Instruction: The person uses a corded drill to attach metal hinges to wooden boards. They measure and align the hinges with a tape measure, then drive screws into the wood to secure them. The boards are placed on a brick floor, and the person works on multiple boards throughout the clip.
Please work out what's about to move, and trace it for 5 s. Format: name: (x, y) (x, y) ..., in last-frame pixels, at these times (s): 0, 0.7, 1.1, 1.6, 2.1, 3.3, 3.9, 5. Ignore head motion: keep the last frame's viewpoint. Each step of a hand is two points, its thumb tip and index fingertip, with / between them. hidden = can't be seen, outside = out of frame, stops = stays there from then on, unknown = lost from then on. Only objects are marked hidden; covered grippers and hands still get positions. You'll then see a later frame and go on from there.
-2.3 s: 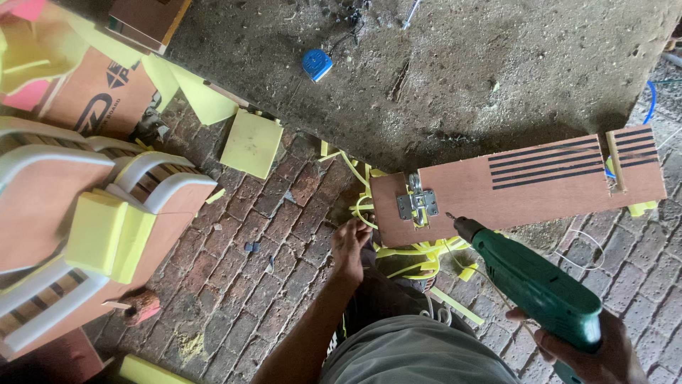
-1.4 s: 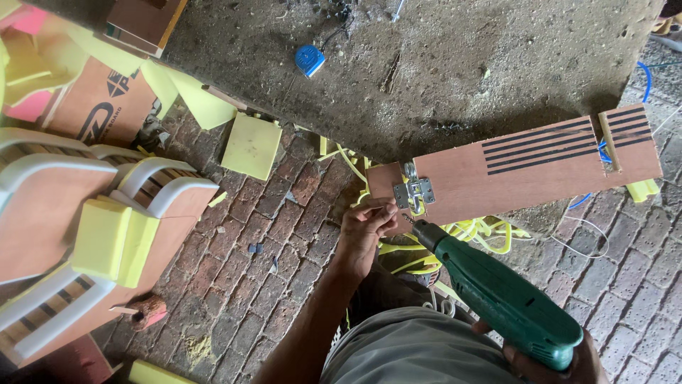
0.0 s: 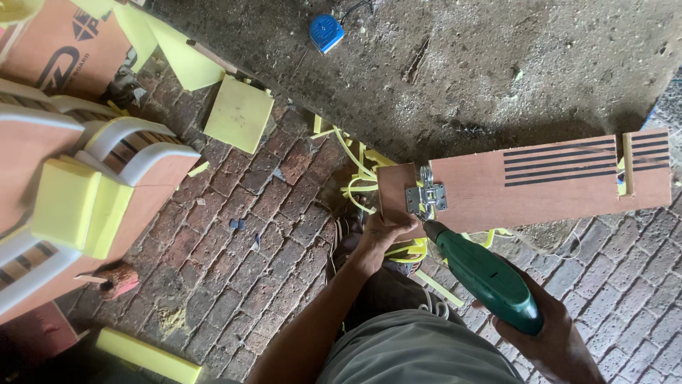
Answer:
green corded drill: (488, 279) (461, 269) (450, 258) (479, 283) outside outside (653, 347) (569, 204)
wooden board with black stripes: (527, 183) (525, 180) (520, 176) (534, 188) (593, 219) (595, 277) (606, 246) (557, 227)
left hand: (416, 225)/(411, 219) (417, 221)/(413, 217) (408, 218)/(407, 213) (414, 229)/(413, 227) (525, 210)/(534, 183) (602, 217)/(563, 200) (452, 247)/(426, 225) (343, 7)/(335, 16)
right hand: (494, 317)/(501, 269) (474, 303)/(472, 227) (451, 284)/(462, 217) (491, 330)/(482, 305) outside outside outside (551, 230)/(600, 218)

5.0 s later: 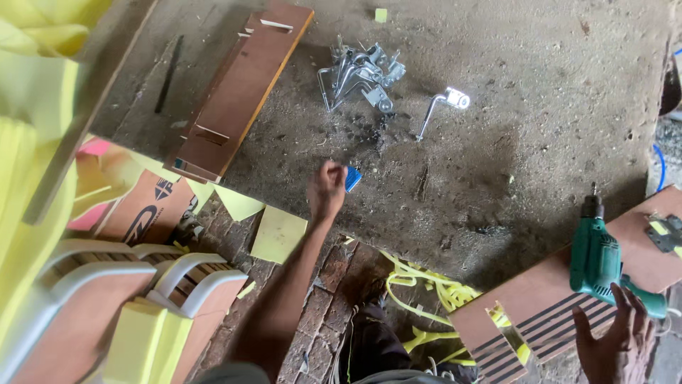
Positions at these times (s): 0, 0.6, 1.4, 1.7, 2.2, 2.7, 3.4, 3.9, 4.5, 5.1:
wooden board with black stripes: (581, 286) (581, 286) (581, 286) (573, 323) (575, 325) (579, 330) (593, 354) stops
metal hinge with bent arm: (448, 102) (446, 114) outside outside (518, 369) stops
blue tape measure: (351, 178) (351, 178) (351, 178) (351, 178) (351, 178) (351, 178) (351, 178) (343, 191) (453, 349) (449, 281)
left hand: (345, 163)/(340, 168) (443, 126)/(436, 125) (506, 366)/(518, 357) (456, 336)/(450, 326) (453, 335)/(455, 332) (452, 334)/(449, 322) (414, 263)/(413, 252) (356, 212)/(357, 184) (457, 367)/(480, 345) (474, 301)/(467, 294)
right hand: (573, 310)/(613, 292) outside outside outside (515, 382)/(534, 372) (512, 379)/(531, 369) (511, 377)/(532, 367) outside (476, 369)/(482, 354) (517, 372)/(525, 375)

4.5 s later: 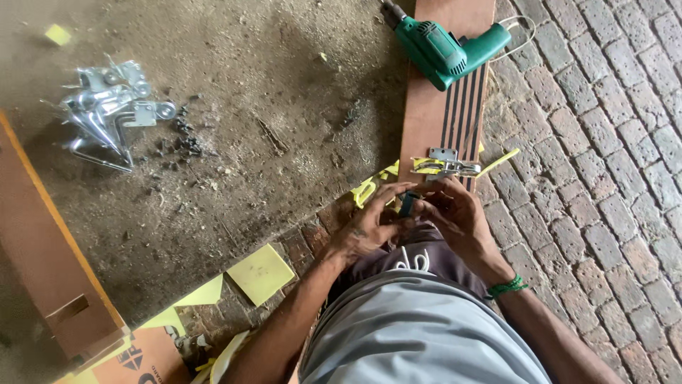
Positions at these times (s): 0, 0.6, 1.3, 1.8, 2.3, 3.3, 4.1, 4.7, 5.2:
metal hinge with bent arm: (445, 166) (449, 166) (445, 167) (447, 167) (446, 168) (442, 166) (440, 165) (440, 166) (439, 154)
blue tape measure: (407, 204) (363, 162) (352, 145) (360, 146) (358, 147) (352, 148) (353, 171) (353, 172) (280, 173)
left hand: (410, 218)/(409, 185) (381, 159)/(374, 160) (368, 143)/(363, 144) (377, 142)/(369, 145) (377, 142)/(369, 145) (369, 145)/(363, 147) (366, 172)/(362, 172) (367, 172)/(361, 172) (296, 168)/(287, 165)
right hand: (417, 206)/(412, 191) (450, 170)/(457, 165) (458, 179)/(459, 160) (459, 177)/(460, 158) (458, 177)/(458, 160) (452, 176)/(453, 159) (452, 177)/(453, 158) (452, 177)/(451, 159) (489, 175)/(500, 133)

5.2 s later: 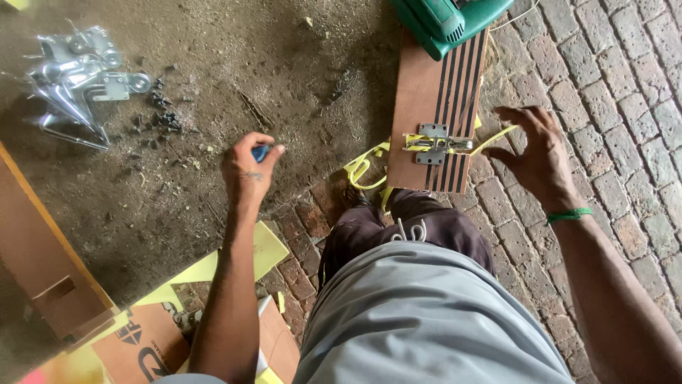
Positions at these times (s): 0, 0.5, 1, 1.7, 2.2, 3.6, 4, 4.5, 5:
green corded drill: (439, 23) (439, 23) outside outside outside outside outside outside outside
wooden board with black stripes: (439, 77) (439, 77) (439, 77) (439, 77) (439, 77) outside outside outside outside
blue tape measure: (261, 153) (234, 127) stops
small dark screw: hidden hidden hidden hidden (497, 28) (438, 62) (426, 68) (424, 69) hidden
left hand: (279, 147)/(269, 144) (293, 117)/(274, 109) (362, 19)/(351, 9) (397, 42)/(394, 35) (496, 36)/(499, 38) (440, 97)/(417, 112) (434, 96)/(418, 112) (430, 97)/(414, 114) (425, 95)/(409, 108)
right hand: (481, 154)/(495, 109) (502, 6)/outside outside outside outside outside outside outside outside

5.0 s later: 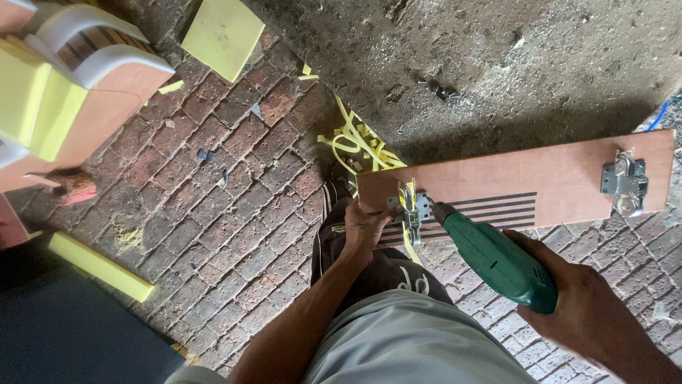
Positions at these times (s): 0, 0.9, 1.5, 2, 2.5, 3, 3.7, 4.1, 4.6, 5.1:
green corded drill: (499, 261) (491, 251) (531, 315) (531, 344) (524, 342) (511, 328) (465, 278) (467, 269) (448, 240) (456, 245)
wooden board with black stripes: (517, 187) (519, 189) (532, 211) (532, 211) (532, 211) (532, 211) (516, 192) stops
left hand: (401, 208)/(386, 195) (401, 210)/(389, 200) (397, 136)/(385, 118) (437, 95)/(434, 102) (441, 208)/(442, 219) (402, 201)/(387, 184) (399, 217)/(390, 204) stops
right hand: (514, 312)/(518, 239) (492, 296)/(488, 249) (519, 363)/(519, 332) outside/(514, 354) outside/(507, 354) (504, 380)/(503, 343) (470, 321)/(475, 267) (473, 312)/(475, 257) (465, 280)/(456, 211) (459, 287)/(456, 249)

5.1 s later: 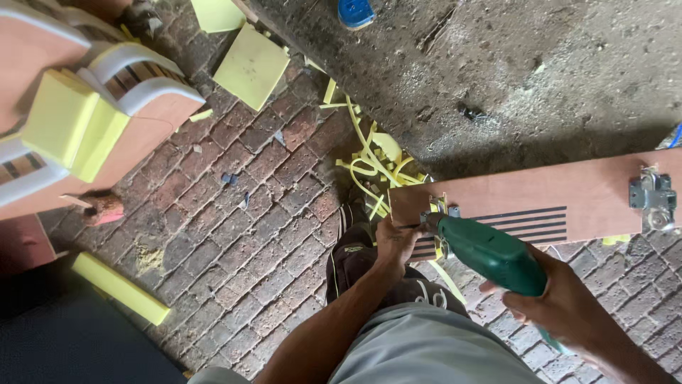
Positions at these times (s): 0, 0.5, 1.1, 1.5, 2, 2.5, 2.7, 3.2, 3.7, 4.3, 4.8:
green corded drill: (492, 254) (575, 307) (593, 353) (593, 354) (588, 356) (580, 353) (559, 340) (534, 322) (525, 314) (516, 296) (514, 294)
wooden board with black stripes: (541, 205) (552, 216) (552, 216) (552, 216) (552, 216) (552, 216) (552, 216) (551, 210) (552, 207) stops
small dark screw: hidden hidden hidden (495, 221) (493, 230) (489, 231) (483, 234) (467, 243) hidden hidden hidden
left hand: (430, 226)/(416, 217) (429, 168)/(414, 151) (469, 126)/(466, 126) (489, 210)/(492, 219) (488, 220)/(493, 229) (485, 233)/(491, 222) (437, 210)/(415, 193) (435, 243)/(424, 232) (439, 236)/(424, 225) (439, 232)/(422, 222) (436, 228)/(424, 215)
right hand: (499, 295)/(492, 258) (557, 351)/(567, 302) outside/(579, 351) outside/(572, 358) outside/(570, 356) outside/(557, 370) outside/(554, 367) (535, 369)/(539, 335) (533, 356)/(547, 298) (522, 341)/(534, 270) (511, 322)/(531, 260)

